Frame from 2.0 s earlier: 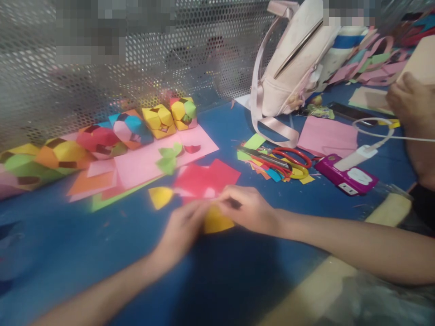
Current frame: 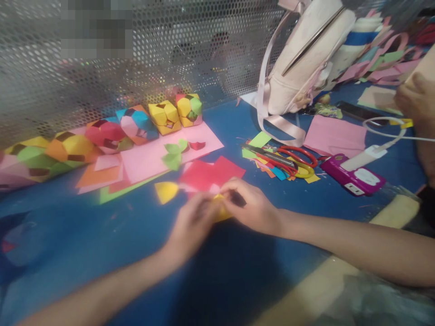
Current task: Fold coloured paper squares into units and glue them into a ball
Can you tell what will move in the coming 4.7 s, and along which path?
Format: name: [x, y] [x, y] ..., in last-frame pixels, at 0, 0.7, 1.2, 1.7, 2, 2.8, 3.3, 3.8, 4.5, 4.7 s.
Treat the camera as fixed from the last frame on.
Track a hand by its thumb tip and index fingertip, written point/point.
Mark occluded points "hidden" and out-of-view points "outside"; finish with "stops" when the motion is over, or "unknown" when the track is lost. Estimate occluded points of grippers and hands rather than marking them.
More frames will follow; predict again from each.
folded yellow paper unit: [222, 210] [220, 211] [222, 213] [222, 215] [222, 216] [224, 216] [223, 219] [225, 224] [222, 216] [221, 215]
left hand: [217, 204]/[218, 205] [214, 206]/[215, 207] [214, 206]/[216, 207] [218, 208]/[221, 203] [215, 202]/[221, 206] [218, 211]/[222, 206] [218, 209]/[220, 212] [220, 214]/[223, 215] [216, 205]/[220, 205] [213, 204]/[219, 205]
right hand: [224, 199]/[221, 196] [223, 204]/[220, 199] [222, 199]/[224, 205] [223, 200]/[225, 206] [224, 199]/[225, 205] [224, 201]/[228, 207] [225, 204]/[229, 211] [223, 210]/[222, 212] [223, 202]/[226, 206] [224, 202]/[229, 208]

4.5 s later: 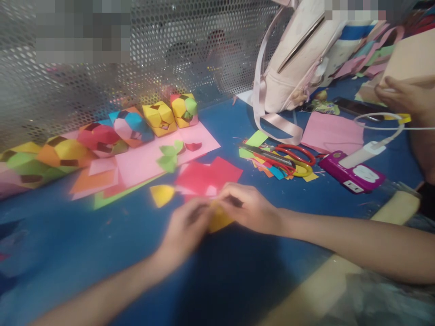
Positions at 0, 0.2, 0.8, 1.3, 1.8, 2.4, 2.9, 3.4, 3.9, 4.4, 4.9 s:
folded yellow paper unit: [219, 219] [218, 218] [219, 220] [216, 216] [218, 218] [219, 219] [217, 210] [213, 208] [215, 212] [217, 214] [211, 208]
left hand: [212, 208]/[217, 207] [210, 207]/[216, 207] [211, 209]/[213, 211] [208, 205]/[209, 207] [213, 208]/[216, 201] [212, 209]/[216, 211] [205, 201]/[210, 203] [207, 202]/[205, 203] [211, 203]/[214, 204] [211, 205]/[214, 209] [208, 204]/[209, 202]
right hand: [219, 204]/[222, 209] [221, 204]/[225, 211] [221, 205]/[225, 213] [221, 203]/[228, 211] [223, 205]/[229, 215] [222, 205]/[224, 215] [221, 197]/[221, 202] [217, 208]/[218, 202] [220, 203]/[227, 211] [219, 203]/[228, 213] [217, 205]/[224, 210]

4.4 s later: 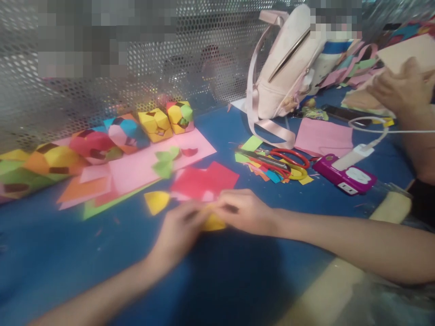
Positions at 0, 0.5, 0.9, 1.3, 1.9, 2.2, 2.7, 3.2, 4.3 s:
folded yellow paper unit: [214, 221] [208, 215] [210, 213] [211, 213] [201, 209] [206, 211] [205, 219] [205, 221] [205, 216]
left hand: [208, 212]/[211, 216] [205, 210]/[206, 209] [207, 212]/[207, 206] [207, 213]/[208, 207] [201, 208]/[198, 204] [199, 208]/[206, 205] [199, 210]/[205, 212] [201, 210]/[205, 208] [197, 207]/[204, 205]
right hand: [216, 209]/[225, 219] [214, 212]/[221, 216] [217, 209]/[224, 215] [217, 208]/[226, 216] [210, 203]/[210, 209] [206, 198]/[204, 203] [205, 206]/[208, 212] [206, 206]/[210, 215] [207, 213]/[207, 210]

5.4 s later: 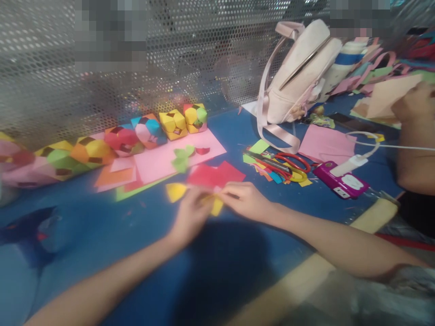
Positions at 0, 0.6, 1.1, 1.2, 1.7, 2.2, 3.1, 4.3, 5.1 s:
folded yellow paper unit: [216, 205] [219, 196] [218, 196] [218, 194] [216, 190] [216, 205] [215, 202] [215, 200] [212, 204]
folded yellow paper unit: [175, 191] [179, 191] [195, 190] [195, 189] [210, 204] [208, 204] stops
left hand: [212, 200]/[214, 196] [179, 193]/[186, 189] [193, 185]/[191, 184] [194, 187]/[192, 185] [204, 198]/[204, 200] [208, 203]/[209, 205] [210, 204]/[210, 192] [207, 202]/[209, 204] [205, 201]/[212, 196]
right hand: [222, 194]/[220, 200] [227, 188]/[226, 195] [225, 188]/[226, 192] [225, 187]/[227, 190] [225, 187]/[229, 188] [219, 198]/[217, 200] [220, 194]/[221, 198] [222, 194]/[223, 199] [218, 197]/[223, 205]

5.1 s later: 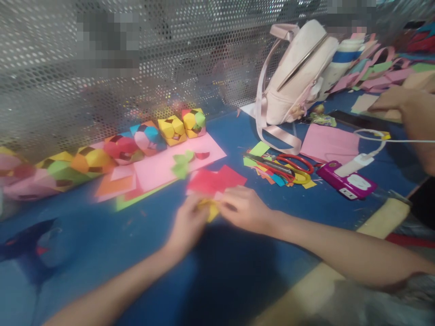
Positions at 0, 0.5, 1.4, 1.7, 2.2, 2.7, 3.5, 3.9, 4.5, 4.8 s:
folded yellow paper unit: [213, 211] [215, 213] [218, 213] [220, 217] [217, 210] [217, 213] stops
folded yellow paper unit: [207, 207] [210, 208] [214, 209] [214, 212] [213, 210] [210, 207] [209, 207] [209, 208] [214, 214] [215, 215]
right hand: [219, 203]/[224, 212] [221, 201]/[224, 209] [219, 201]/[220, 206] [218, 202]/[222, 209] [221, 197]/[220, 203] [219, 204]/[218, 203] [218, 204]/[221, 209] [219, 205]/[222, 211] [221, 204]/[223, 212] [220, 203]/[219, 209]

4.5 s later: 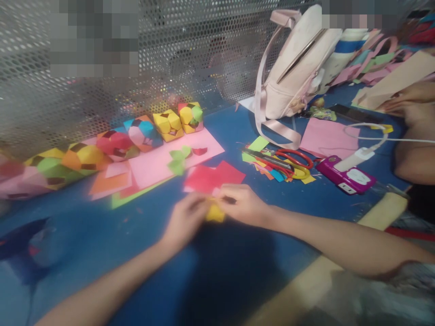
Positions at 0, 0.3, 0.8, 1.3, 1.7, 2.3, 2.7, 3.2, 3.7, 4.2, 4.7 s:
folded yellow paper unit: [215, 213] [216, 212] [212, 202] [214, 213] [213, 207] stops
folded yellow paper unit: [211, 211] [212, 212] [209, 200] [208, 209] [206, 202] [206, 204] [208, 205] [210, 204] [213, 211] [213, 211] [212, 207]
left hand: [210, 202]/[212, 204] [209, 202]/[210, 204] [203, 200]/[202, 201] [208, 205]/[207, 205] [207, 204]/[206, 203] [207, 205]/[207, 203] [207, 203]/[211, 203] [210, 201]/[209, 196] [209, 200]/[209, 201] [208, 201]/[205, 205] [205, 201]/[204, 204]
right hand: [219, 201]/[221, 208] [217, 199]/[216, 206] [217, 198]/[219, 201] [217, 202]/[216, 204] [219, 196]/[223, 203] [217, 199]/[218, 203] [218, 196]/[219, 204] [217, 196]/[217, 202] [216, 196]/[212, 199] stops

